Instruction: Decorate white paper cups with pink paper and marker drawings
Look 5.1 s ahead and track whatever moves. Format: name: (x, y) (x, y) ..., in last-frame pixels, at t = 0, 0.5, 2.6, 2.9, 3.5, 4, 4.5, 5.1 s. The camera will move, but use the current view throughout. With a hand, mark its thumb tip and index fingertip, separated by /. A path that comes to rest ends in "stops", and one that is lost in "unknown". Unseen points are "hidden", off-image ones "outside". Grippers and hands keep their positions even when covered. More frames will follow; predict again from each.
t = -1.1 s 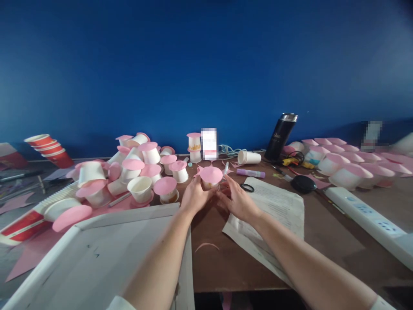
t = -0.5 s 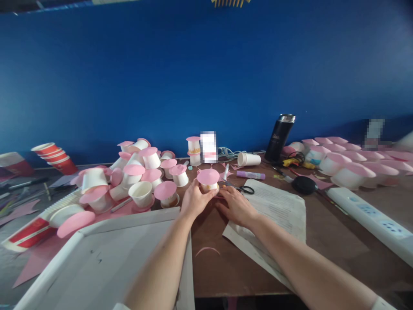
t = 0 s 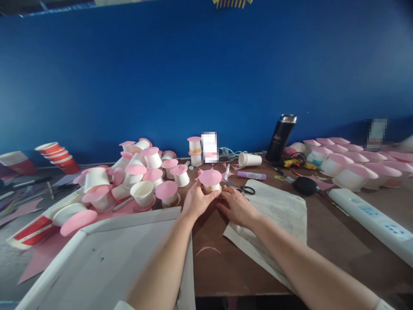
white cup with pink lid and yellow drawing: (210, 181) (204, 176) (114, 159) stops
scalloped pink paper piece: (223, 177) (223, 177) (223, 177) (223, 177) (223, 177) (223, 177) (223, 177) (208, 176)
left hand: (218, 190)/(211, 182) (213, 184)/(202, 180) (123, 167)/(110, 165) (136, 161)/(125, 153) (207, 182)/(211, 178) (206, 185)/(211, 183) (207, 186)/(212, 185) (205, 187)/(205, 190)
right hand: (219, 204)/(217, 197) (218, 202)/(216, 195) (218, 203)/(214, 195) (218, 203)/(214, 195) (221, 197)/(215, 197) (241, 170)/(237, 168) (253, 155)/(248, 155) (242, 195)/(241, 193)

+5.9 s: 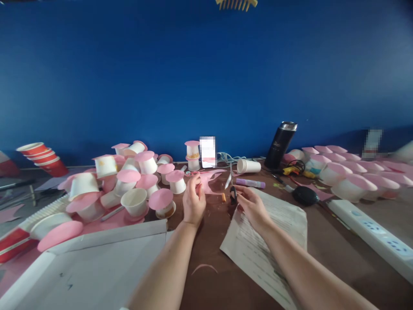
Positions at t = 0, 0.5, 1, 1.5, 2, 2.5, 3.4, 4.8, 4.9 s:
scalloped pink paper piece: (206, 180) (212, 188) (215, 188) (215, 190) (219, 194) (219, 181) (216, 181) (205, 189) (204, 187)
black-handled scissors: (232, 191) (231, 201) (230, 203) (231, 201) (238, 189) (249, 187) (245, 188) stops
left hand: (200, 186)/(200, 175) (202, 193)/(199, 188) (208, 198)/(208, 189) (208, 201)/(206, 184) (206, 204)/(211, 189) (206, 193)/(202, 174) (214, 192)/(210, 192) (194, 182)/(192, 184) (191, 182)/(190, 183)
right hand: (233, 191)/(230, 187) (229, 197)/(227, 202) (227, 199)/(225, 204) (229, 194)/(227, 200) (239, 187)/(236, 187) (250, 185)/(245, 184) (247, 186)/(243, 184) (248, 186)/(243, 184) (248, 188)/(240, 186)

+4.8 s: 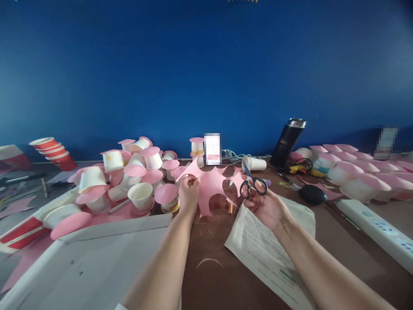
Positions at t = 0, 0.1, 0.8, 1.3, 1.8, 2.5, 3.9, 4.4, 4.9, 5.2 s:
scalloped pink paper piece: (210, 184) (209, 183) (212, 182) (213, 183) (212, 187) (215, 188) (216, 181) (218, 188) (220, 202) (220, 200)
black-handled scissors: (250, 183) (250, 184) (239, 194) (250, 185) (244, 195) (244, 195) (242, 191) (243, 196) (237, 200) (242, 196)
left hand: (198, 178)/(196, 180) (196, 177)/(194, 178) (199, 176)/(198, 178) (202, 175)/(199, 177) (203, 176)/(202, 181) (207, 178)/(206, 181) (209, 178)/(206, 183) (208, 186)/(210, 186) (213, 193)/(217, 193) (214, 190)/(214, 193)
right hand: (254, 182)/(249, 180) (255, 184)/(246, 182) (239, 191)/(235, 197) (249, 182)/(244, 184) (250, 193)/(239, 196) (244, 197)/(249, 202) (237, 189)/(238, 195) (237, 198)/(236, 194) (238, 207)/(235, 199) (239, 200)/(236, 194)

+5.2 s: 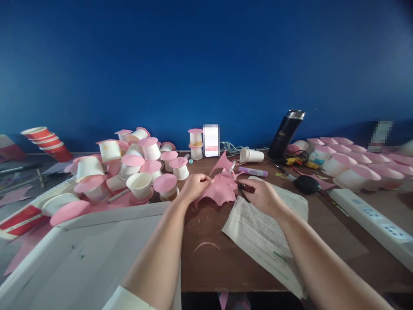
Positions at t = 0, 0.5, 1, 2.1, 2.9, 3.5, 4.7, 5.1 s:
scalloped pink paper piece: (218, 189) (202, 163) (199, 161) (211, 167) (213, 167) (209, 169) (215, 193) (215, 193)
black-handled scissors: (240, 185) (243, 183) (230, 196) (242, 181) (241, 177) (242, 185) (261, 177) (257, 182)
pink paper offcut: hidden (227, 179) (227, 179) (227, 179) (227, 179) (227, 179) (250, 174) (265, 176)
left hand: (212, 180)/(213, 183) (205, 170)/(199, 171) (207, 169)/(202, 169) (220, 175)/(212, 183) (214, 177)/(208, 180) (201, 172)/(199, 176) (203, 177)/(203, 176) (205, 177)/(206, 178)
right hand: (237, 189)/(234, 184) (234, 181)/(234, 187) (225, 194)/(223, 201) (233, 177)/(235, 185) (235, 176)/(234, 184) (235, 179)/(235, 190) (257, 180)/(263, 179) (259, 189)/(261, 185)

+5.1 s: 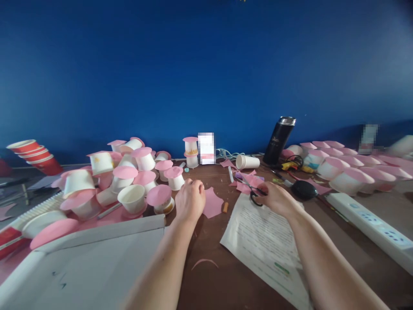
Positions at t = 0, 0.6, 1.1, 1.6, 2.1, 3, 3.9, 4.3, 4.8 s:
white cup with pink lid: (175, 178) (175, 178) (175, 178) (175, 178) (175, 178) (176, 178) (208, 194) stops
black-handled scissors: (253, 190) (264, 197) stops
white marker with orange tip: (230, 175) (230, 175) (228, 176) (225, 177) (226, 192) (230, 189) (242, 182) (241, 183) (233, 189)
left hand: (200, 187)/(202, 188) (199, 187)/(200, 190) (202, 188)/(203, 191) (193, 177)/(195, 174) (172, 175)/(163, 164) (181, 174)/(166, 160) (211, 196)/(195, 171) (212, 198)/(197, 173) (213, 200)/(198, 174)
right hand: (256, 197)/(258, 192) (234, 172)/(232, 171) (221, 176)/(221, 169) (224, 170)/(227, 179) (222, 188)/(226, 196) (225, 188)/(231, 197) (236, 180)/(238, 187) (235, 181)/(237, 188) (224, 190)/(231, 198)

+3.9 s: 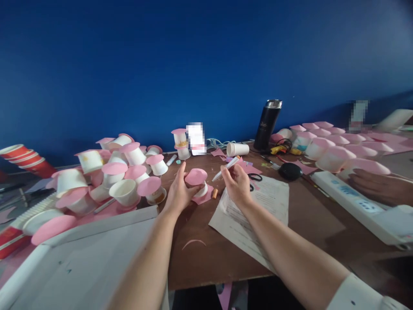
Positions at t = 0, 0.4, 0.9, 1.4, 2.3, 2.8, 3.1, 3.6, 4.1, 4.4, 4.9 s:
white marker with orange tip: (226, 168) (225, 169) (219, 175) (219, 176) (217, 180) (219, 179) (218, 180) (217, 180) (216, 182) (219, 180) (222, 177)
left hand: (201, 184)/(184, 162) (202, 186)/(186, 164) (203, 188)/(188, 164) (204, 188)/(188, 165) (204, 192)/(187, 167) unknown
right hand: (222, 167)/(225, 174) (221, 168)/(224, 175) (212, 178)/(220, 184) (211, 179)/(218, 185) (206, 185)/(212, 188) (210, 183)/(214, 187) (209, 184)/(215, 188) (206, 186)/(212, 188) (204, 189)/(211, 191) (209, 185)/(215, 187) (218, 180)/(220, 181)

